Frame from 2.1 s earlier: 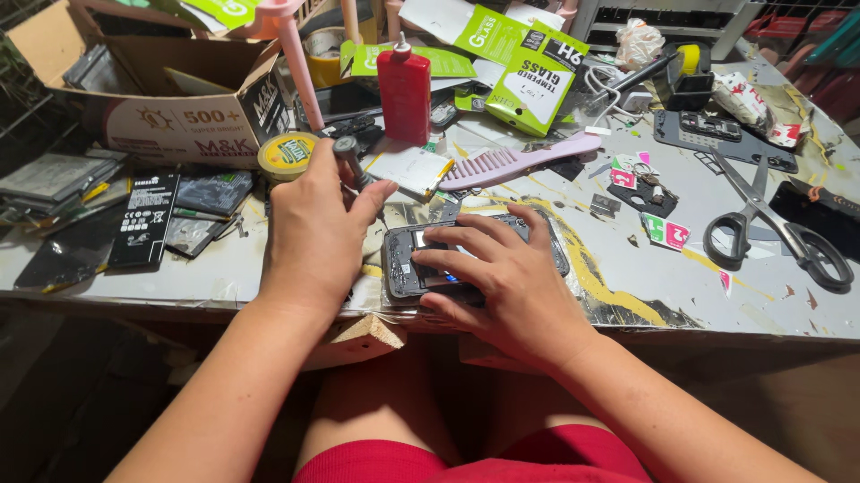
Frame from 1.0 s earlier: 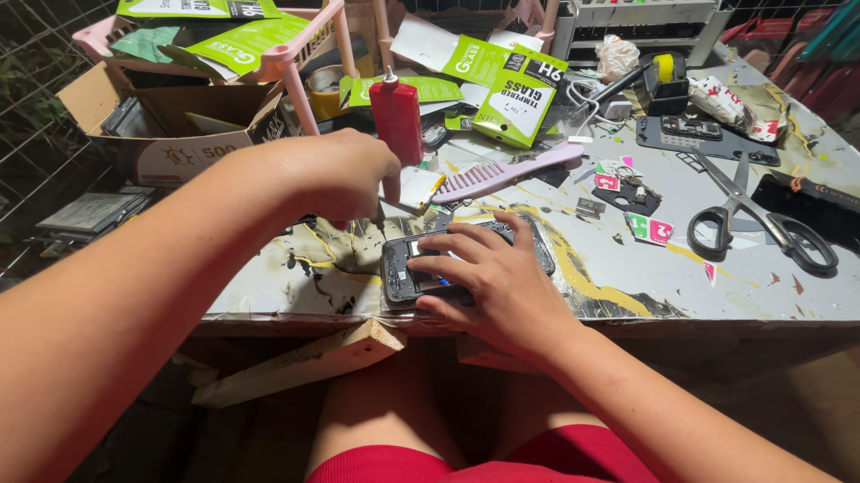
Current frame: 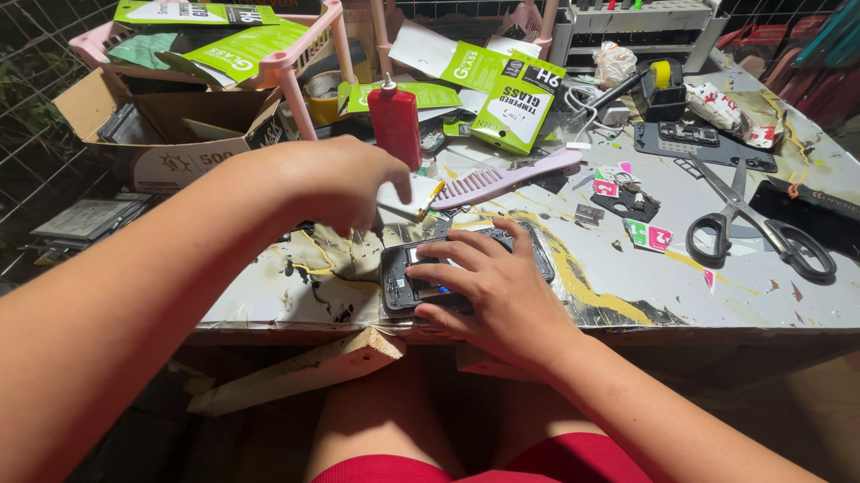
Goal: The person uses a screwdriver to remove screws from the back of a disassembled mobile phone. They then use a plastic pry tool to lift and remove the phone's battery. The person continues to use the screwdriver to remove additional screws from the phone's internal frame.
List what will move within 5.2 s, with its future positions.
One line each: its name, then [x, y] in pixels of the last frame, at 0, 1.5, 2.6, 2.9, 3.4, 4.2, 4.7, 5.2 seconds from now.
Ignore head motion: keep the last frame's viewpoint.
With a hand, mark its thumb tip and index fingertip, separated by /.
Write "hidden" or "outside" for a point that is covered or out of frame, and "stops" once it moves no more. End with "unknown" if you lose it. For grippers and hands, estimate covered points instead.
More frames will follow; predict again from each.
gray precision screwdriver: hidden hidden [582, 88] [563, 98] [570, 95] [585, 103] [565, 101] [561, 102]
left hand: [372, 219]/[392, 199] [353, 168]/[344, 164] [607, 86]/[587, 102] [585, 88]/[575, 106] [594, 91]/[579, 107] [611, 103]/[589, 108] [587, 96]/[572, 98] [584, 92]/[569, 99]
right hand: [425, 312]/[412, 273] [421, 311]/[411, 272] [542, 233]/[559, 200] [622, 117]/[635, 95] [635, 140]/[624, 125] [633, 149]/[620, 131] [623, 157]/[608, 133] [627, 154]/[608, 126]

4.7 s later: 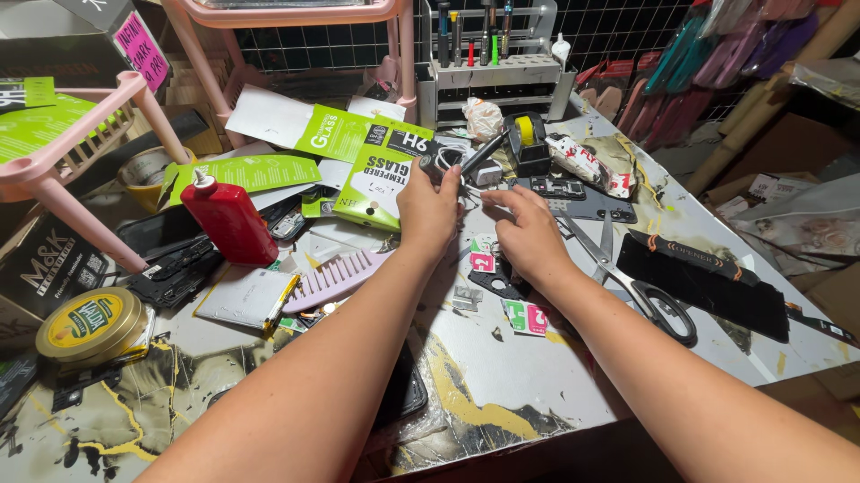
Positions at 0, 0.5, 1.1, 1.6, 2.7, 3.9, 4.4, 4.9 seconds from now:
gray precision screwdriver: [437, 173] [434, 172] [405, 267] [380, 333] [369, 326] [247, 385] [230, 376] [89, 480]
left hand: [457, 168]/[444, 168] [454, 162]/[442, 168] [432, 258]/[419, 270] [412, 328]/[402, 331] [399, 315]/[387, 327] [283, 389]/[293, 355] [280, 384]/[280, 375] [73, 450]/[122, 465]
right hand: [505, 224]/[487, 199] [508, 222]/[485, 194] [454, 328]/[457, 290] [476, 386]/[468, 359] [499, 381]/[485, 351] [431, 391]/[421, 355] [394, 420]/[390, 364] outside

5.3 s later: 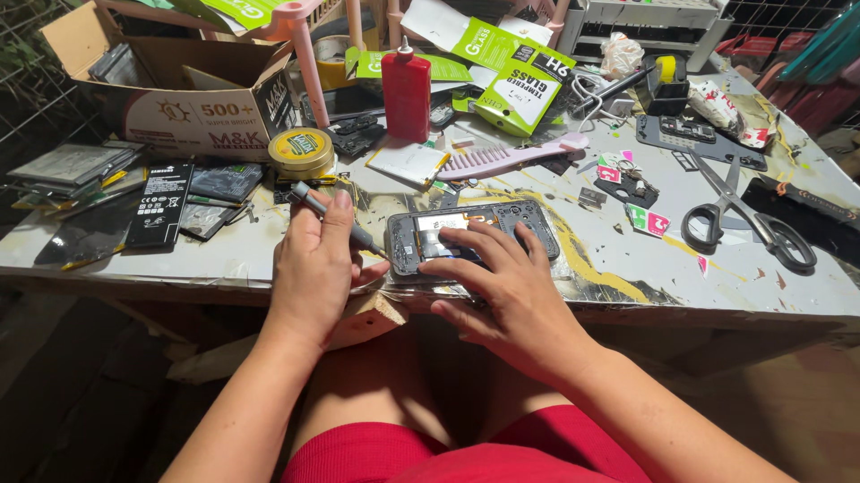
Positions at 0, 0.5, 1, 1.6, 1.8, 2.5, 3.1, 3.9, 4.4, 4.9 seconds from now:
gray precision screwdriver: [339, 221] [342, 223] [348, 213] [374, 221] [381, 240] hidden hidden hidden hidden hidden
left hand: [341, 194]/[358, 222] [351, 197]/[362, 221] [377, 203]/[373, 215] [396, 247]/[398, 212] [362, 242]/[391, 231] [411, 243]/[405, 219] [399, 224]/[413, 211] [389, 247]/[421, 209] [425, 234]/[441, 218] [388, 227]/[426, 205]

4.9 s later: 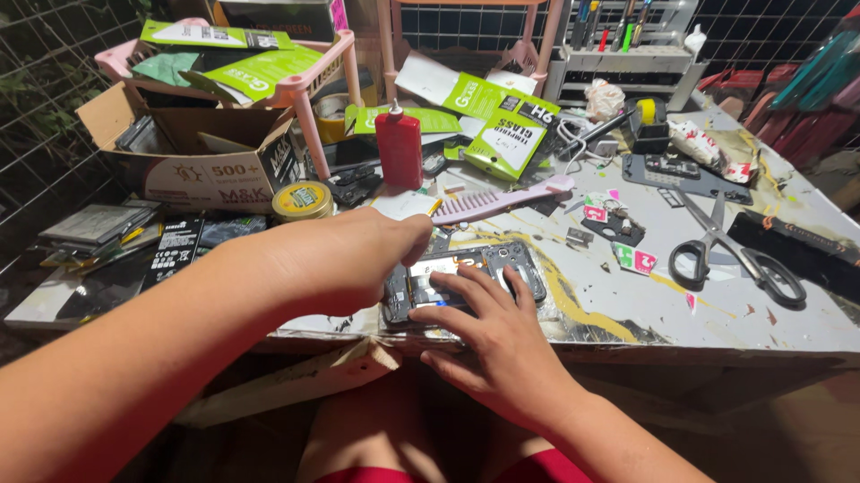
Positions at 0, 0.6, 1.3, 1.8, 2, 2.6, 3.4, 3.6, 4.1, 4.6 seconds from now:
left hand: [376, 276]/[413, 253] [386, 284]/[393, 269] [387, 288]/[392, 271] [391, 289]/[396, 274] [388, 289]/[390, 275] [391, 276]/[395, 272] [385, 286]/[394, 275] [396, 273]/[402, 269] [382, 298]/[408, 254] [396, 286]/[375, 271]

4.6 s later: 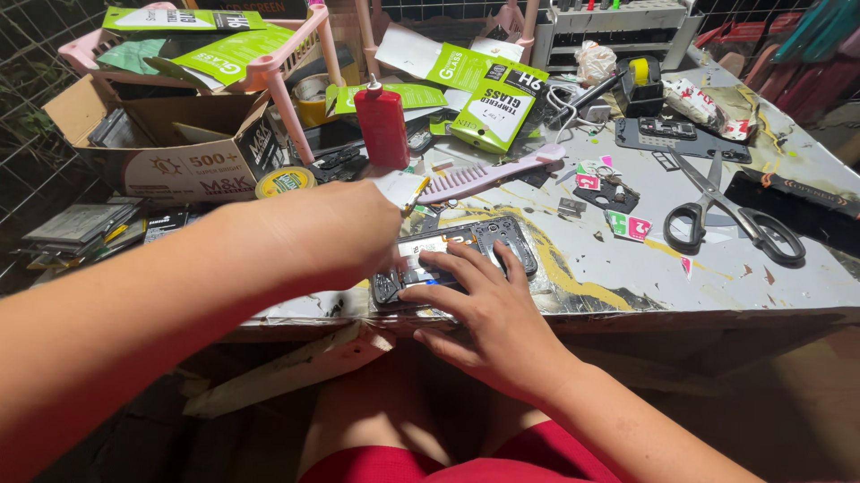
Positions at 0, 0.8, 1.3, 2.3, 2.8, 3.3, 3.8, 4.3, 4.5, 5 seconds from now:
gray precision screwdriver: hidden hidden hidden [547, 209] [361, 190] [324, 251] [326, 252] [327, 250] [329, 243] [360, 243]
left hand: [384, 269]/[363, 255] [381, 260]/[327, 238] [431, 226]/[389, 229] [574, 208]/[553, 215] [374, 167]/[380, 192] [334, 225]/[340, 251] [347, 230]/[344, 259] [350, 231]/[343, 260] [361, 233]/[348, 256] [397, 252]/[375, 249]
right hand: [424, 342]/[407, 296] [419, 313]/[413, 274] [469, 251]/[469, 242] [638, 235]/[636, 224] [591, 238]/[599, 208] [415, 336]/[390, 299] [412, 336]/[390, 302] [413, 335]/[392, 301] [413, 335]/[392, 301] [418, 340]/[396, 302]

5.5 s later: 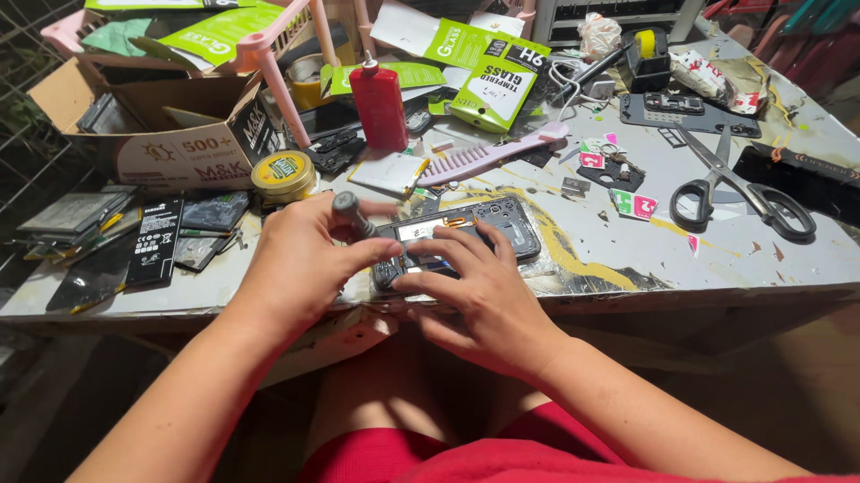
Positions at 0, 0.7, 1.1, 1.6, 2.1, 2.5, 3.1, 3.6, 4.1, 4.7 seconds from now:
gray precision screwdriver: [355, 223] [381, 242] [382, 239] [392, 243] [392, 245] [390, 248] hidden hidden hidden [366, 224]
left hand: [396, 249]/[388, 211] [375, 248]/[387, 229] [400, 258]/[409, 212] [403, 264]/[425, 193] [396, 247]/[425, 212] [388, 238]/[368, 244] [398, 229]/[374, 212] [392, 242]/[397, 210] [403, 264]/[419, 205] [340, 238]/[370, 212]

